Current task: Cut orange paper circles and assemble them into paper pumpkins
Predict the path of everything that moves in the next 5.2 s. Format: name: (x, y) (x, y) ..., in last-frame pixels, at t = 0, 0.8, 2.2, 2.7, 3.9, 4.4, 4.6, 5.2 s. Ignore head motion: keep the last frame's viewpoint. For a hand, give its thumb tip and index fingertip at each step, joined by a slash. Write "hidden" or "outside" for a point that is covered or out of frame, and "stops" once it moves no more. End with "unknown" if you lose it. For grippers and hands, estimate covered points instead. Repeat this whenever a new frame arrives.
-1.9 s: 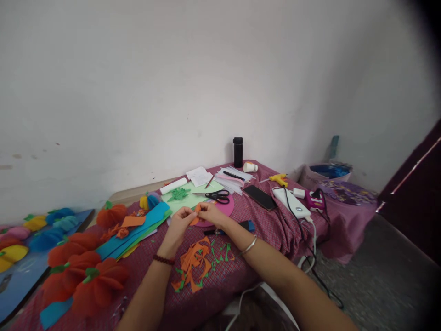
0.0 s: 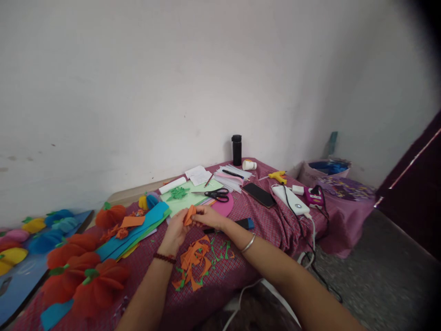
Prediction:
right hand: (189, 218)/(191, 219) (193, 215)/(195, 217) (193, 205)/(194, 209) (194, 213)/(192, 209) (193, 208)/(193, 208) (196, 206)/(198, 205) (196, 207)/(200, 209) (197, 208)/(202, 214)

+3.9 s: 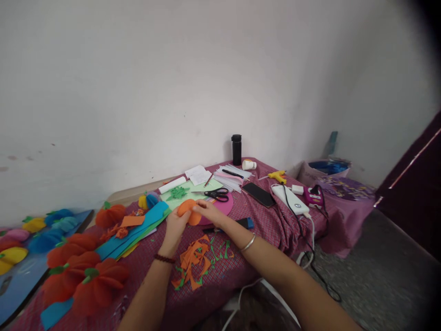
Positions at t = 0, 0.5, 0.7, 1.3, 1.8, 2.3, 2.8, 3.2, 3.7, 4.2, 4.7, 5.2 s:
right hand: (192, 208)/(192, 207) (196, 206)/(198, 205) (196, 206)/(199, 209) (197, 208)/(202, 214) (197, 207)/(201, 212) (196, 211)/(193, 208) (198, 207)/(193, 202) (198, 209)/(199, 209) (197, 208)/(200, 209) (195, 209)/(195, 199) (199, 211)/(199, 211) (203, 211)/(199, 209)

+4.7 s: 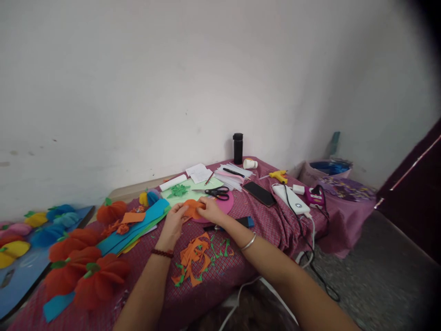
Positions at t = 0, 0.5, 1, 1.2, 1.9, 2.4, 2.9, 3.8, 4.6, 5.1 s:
left hand: (190, 206)/(188, 205) (189, 216)/(192, 213) (190, 213)/(192, 202) (192, 214)/(193, 216) (193, 207)/(193, 204) (190, 205)/(193, 210) (196, 212)/(194, 209) (188, 204)/(187, 209) (197, 211)/(195, 215) (193, 208)/(193, 211)
right hand: (199, 209)/(200, 209) (204, 209)/(199, 207) (204, 208)/(200, 207) (204, 212)/(200, 209) (197, 208)/(197, 208) (199, 204)/(199, 204) (199, 206)/(200, 207) (198, 205)/(198, 206) (198, 210)/(201, 210) (198, 200)/(200, 203)

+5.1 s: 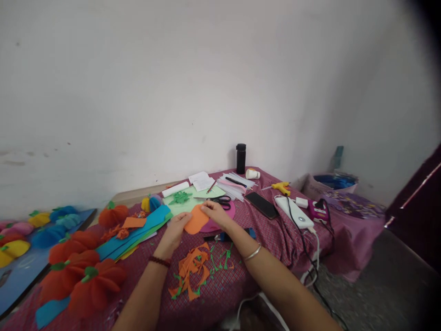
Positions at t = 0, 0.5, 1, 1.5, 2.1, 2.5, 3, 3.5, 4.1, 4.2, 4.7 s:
stack of orange paper circles: (196, 219) (196, 216) (198, 210) (194, 216) (199, 216) (200, 217) (199, 217) (200, 210) stops
left hand: (195, 215)/(195, 218) (193, 213)/(194, 215) (193, 212)/(197, 211) (192, 212)/(192, 214) (198, 215)/(197, 217) (199, 218)/(198, 218) (200, 222)/(199, 214) (197, 215)/(198, 218) (200, 218)/(199, 220) stops

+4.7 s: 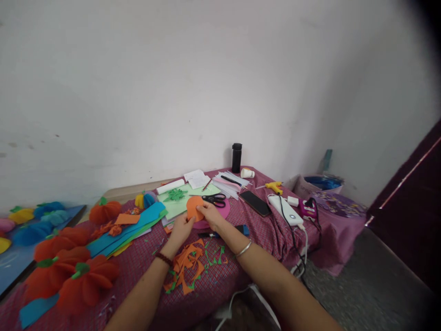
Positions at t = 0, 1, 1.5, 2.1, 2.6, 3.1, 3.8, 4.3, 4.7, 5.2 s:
stack of orange paper circles: (195, 208) (190, 214) (189, 213) (189, 210) (189, 212) (189, 215) (187, 214) (191, 207) (192, 207) (193, 210)
left hand: (196, 217)/(193, 222) (193, 211)/(190, 223) (192, 211)/(189, 220) (191, 211)/(189, 205) (189, 213)/(187, 209) (194, 213)/(194, 207) (192, 213)/(190, 205) (184, 207)/(189, 206) (180, 205)/(187, 209) (186, 211)/(183, 202)

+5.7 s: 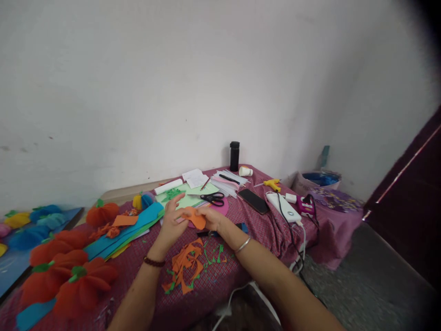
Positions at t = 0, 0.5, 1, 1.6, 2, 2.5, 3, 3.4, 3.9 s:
stack of orange paper circles: (194, 217) (190, 214) (187, 216) (191, 210) (184, 214) (189, 212) (187, 215) stops
left hand: (186, 217)/(190, 217) (183, 216)/(182, 216) (187, 215)/(183, 212) (191, 215)/(190, 211) (184, 209)/(181, 211) (191, 212)/(190, 211) (186, 210)/(183, 212) (187, 212)/(185, 212) (189, 212)/(189, 210)
right hand: (193, 215)/(190, 215) (196, 201)/(190, 206) (189, 215)/(190, 212) (192, 208)/(193, 205) (186, 217)/(189, 216) (189, 212)/(189, 210) (185, 221)/(188, 220) (185, 223)/(188, 222) (187, 216)/(188, 214)

